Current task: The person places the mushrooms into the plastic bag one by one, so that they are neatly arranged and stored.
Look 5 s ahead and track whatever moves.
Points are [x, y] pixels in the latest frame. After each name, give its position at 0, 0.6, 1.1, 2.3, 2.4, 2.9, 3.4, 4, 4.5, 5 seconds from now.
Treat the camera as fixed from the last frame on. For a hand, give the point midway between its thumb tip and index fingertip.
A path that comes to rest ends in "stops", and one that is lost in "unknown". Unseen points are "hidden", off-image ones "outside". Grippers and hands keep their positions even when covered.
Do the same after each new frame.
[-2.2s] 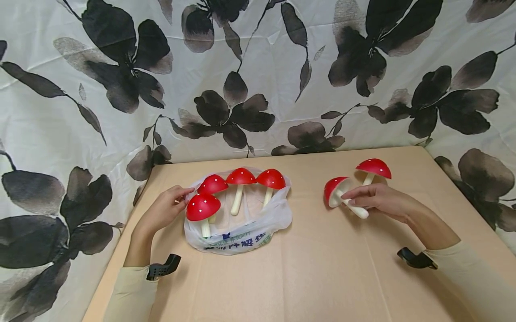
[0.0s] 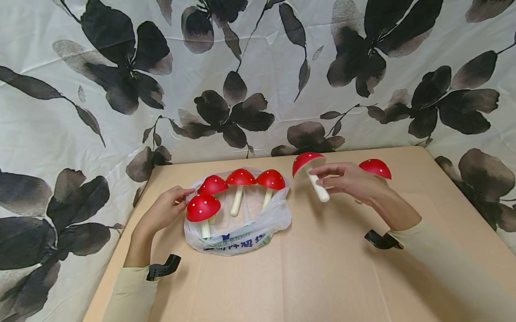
red-capped toy mushroom: [311, 172] [292, 166] [276, 166] [235, 184] [234, 187] [231, 201] [232, 201] [233, 199] [232, 198] [237, 206]
right hand: [313, 178] [293, 174] [277, 174] [235, 197] [233, 201] [235, 214] [238, 197] [229, 193] [233, 192] [238, 199]

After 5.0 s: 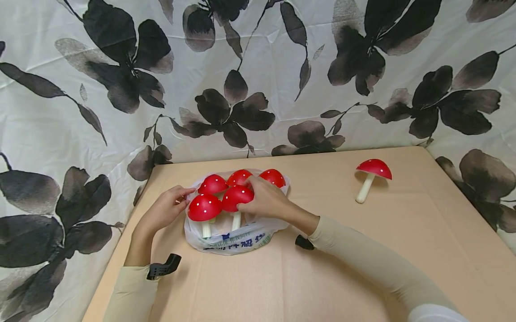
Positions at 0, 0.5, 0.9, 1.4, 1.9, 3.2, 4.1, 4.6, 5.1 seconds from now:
right hand: [239, 197] [236, 196] [237, 196] [241, 194] [248, 195] [232, 195] [262, 186] [296, 178] [332, 183]

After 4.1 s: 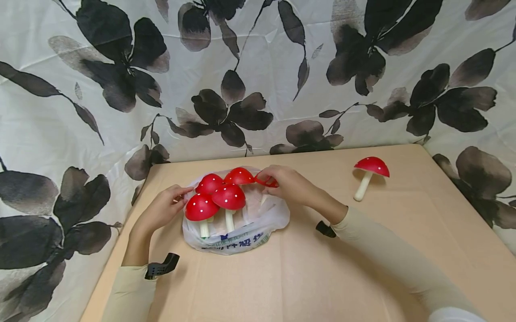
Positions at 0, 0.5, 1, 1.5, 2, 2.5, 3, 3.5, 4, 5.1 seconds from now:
red-capped toy mushroom: [369, 173] [369, 173] [369, 173] [369, 173] [369, 173] [367, 173] [352, 167] [326, 155] [304, 150] [257, 167]
right hand: [261, 187] [296, 179] [331, 183] [358, 188] [363, 192] [361, 186] [352, 179] [327, 170] [305, 166] [257, 184]

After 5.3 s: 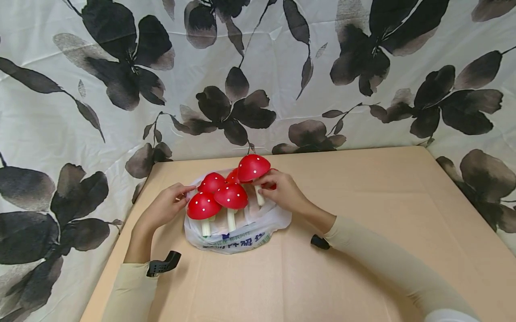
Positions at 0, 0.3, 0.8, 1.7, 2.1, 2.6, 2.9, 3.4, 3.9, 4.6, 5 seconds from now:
red-capped toy mushroom: [255, 174] [255, 178] [255, 186] [256, 187] [261, 191] [262, 196] [261, 197] [260, 195] [261, 195] [262, 200] [262, 199]
right hand: [255, 190] [255, 196] [259, 205] [256, 182] [260, 186] [261, 192] [259, 193] [260, 192] [257, 189] [257, 194] [261, 186]

